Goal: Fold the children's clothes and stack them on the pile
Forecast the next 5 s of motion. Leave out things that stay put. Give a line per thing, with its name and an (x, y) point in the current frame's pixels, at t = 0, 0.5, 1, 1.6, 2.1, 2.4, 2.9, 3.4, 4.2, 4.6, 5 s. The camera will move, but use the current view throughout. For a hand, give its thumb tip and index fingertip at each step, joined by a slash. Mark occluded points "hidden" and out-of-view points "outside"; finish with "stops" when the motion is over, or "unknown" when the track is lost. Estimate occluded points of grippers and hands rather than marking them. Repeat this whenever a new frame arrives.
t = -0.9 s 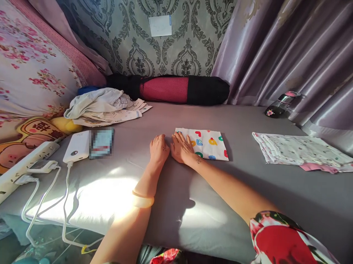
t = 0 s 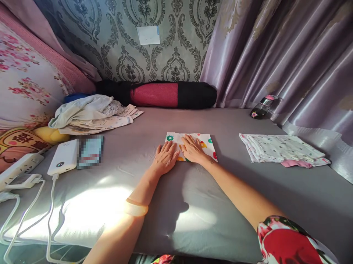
white garment with colorful print: (191, 147) (191, 147) (191, 147) (191, 147) (189, 148) (190, 147) (192, 132) (188, 142) (186, 147) stops
left hand: (177, 152)/(177, 145) (182, 157)/(177, 145) (182, 157)/(177, 145) (181, 136)/(179, 134) (177, 135)/(177, 133) (177, 134)/(178, 134) (174, 119)/(176, 117) (166, 151)/(173, 150) (185, 142)/(183, 136) stops
right hand: (184, 145)/(182, 138) (190, 144)/(190, 137) (197, 141)/(196, 134) (199, 137)/(199, 137) (198, 136)/(197, 134) (200, 137)/(197, 135) (208, 121)/(202, 121) (206, 151)/(198, 152) (190, 144)/(187, 135) stops

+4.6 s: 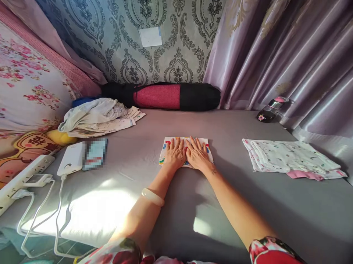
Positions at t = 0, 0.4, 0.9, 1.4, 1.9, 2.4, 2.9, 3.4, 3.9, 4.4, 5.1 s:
left hand: (185, 148)/(183, 140) (185, 147)/(183, 141) (185, 147)/(185, 139) (185, 146)/(179, 138) (183, 144)/(176, 137) (181, 145)/(173, 138) (174, 148)/(171, 141) (166, 145)/(168, 141) (160, 150)/(165, 141) (157, 150)/(161, 140) (156, 148)/(159, 140)
right hand: (188, 149)/(186, 140) (189, 148)/(186, 141) (188, 147)/(186, 140) (190, 147)/(190, 138) (192, 145)/(193, 137) (193, 145)/(199, 139) (196, 147)/(198, 139) (191, 147)/(194, 139) (183, 148)/(186, 140) (174, 147)/(177, 139) (166, 147)/(169, 139)

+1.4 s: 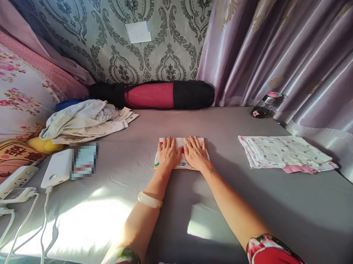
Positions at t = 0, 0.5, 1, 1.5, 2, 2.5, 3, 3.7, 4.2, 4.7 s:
left hand: (181, 147)/(174, 138) (178, 145)/(171, 138) (176, 146)/(168, 139) (170, 150)/(166, 143) (161, 147)/(163, 142) (155, 152)/(160, 143) (152, 152)/(156, 141) (151, 151)/(154, 141) (149, 147)/(153, 141) (159, 148)/(162, 140)
right hand: (186, 147)/(186, 139) (188, 146)/(189, 137) (189, 145)/(195, 138) (192, 147)/(194, 139) (188, 147)/(189, 138) (179, 149)/(182, 140) (170, 149)/(173, 140) (161, 149)/(164, 141) (157, 149)/(158, 141) (170, 142)/(167, 135)

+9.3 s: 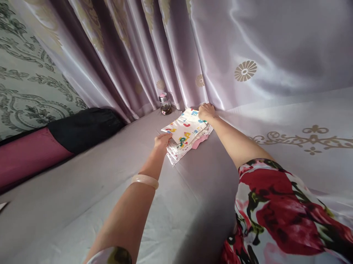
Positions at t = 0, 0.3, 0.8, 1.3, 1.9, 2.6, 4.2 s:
left hand: (174, 133)/(171, 135) (173, 136)/(171, 138) (186, 141)/(184, 134) (186, 147)/(185, 138) (74, 208)/(71, 203) (55, 220)/(55, 215) (56, 219)/(52, 214)
right hand: (198, 113)/(199, 110) (201, 118)/(200, 115) (188, 120)/(187, 118) (188, 120)/(188, 119) (174, 131)/(175, 127) (163, 138)/(163, 134) (126, 178)/(127, 162)

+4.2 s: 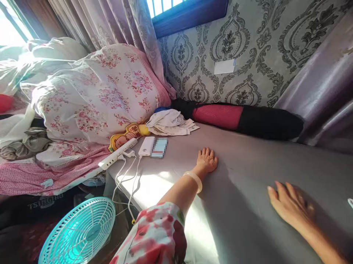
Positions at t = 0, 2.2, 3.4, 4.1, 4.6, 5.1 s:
white long-sleeved baby shirt: (164, 118) (198, 128) hidden (258, 167) (257, 191) (254, 191)
left hand: (217, 157)/(213, 152) (203, 114)/(206, 112) unknown
right hand: (274, 188)/(276, 176) (232, 185)/(232, 176) (242, 182)/(241, 169) (311, 176)/(300, 163) (289, 190)/(293, 202) (270, 184)/(265, 188)

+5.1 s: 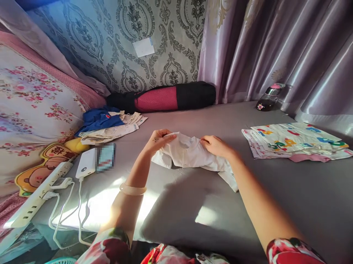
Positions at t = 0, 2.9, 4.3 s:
white long-sleeved baby shirt: (191, 153) (178, 120) (183, 170)
right hand: (201, 142)/(200, 146) (211, 89)/(203, 91) (200, 137)/(198, 139)

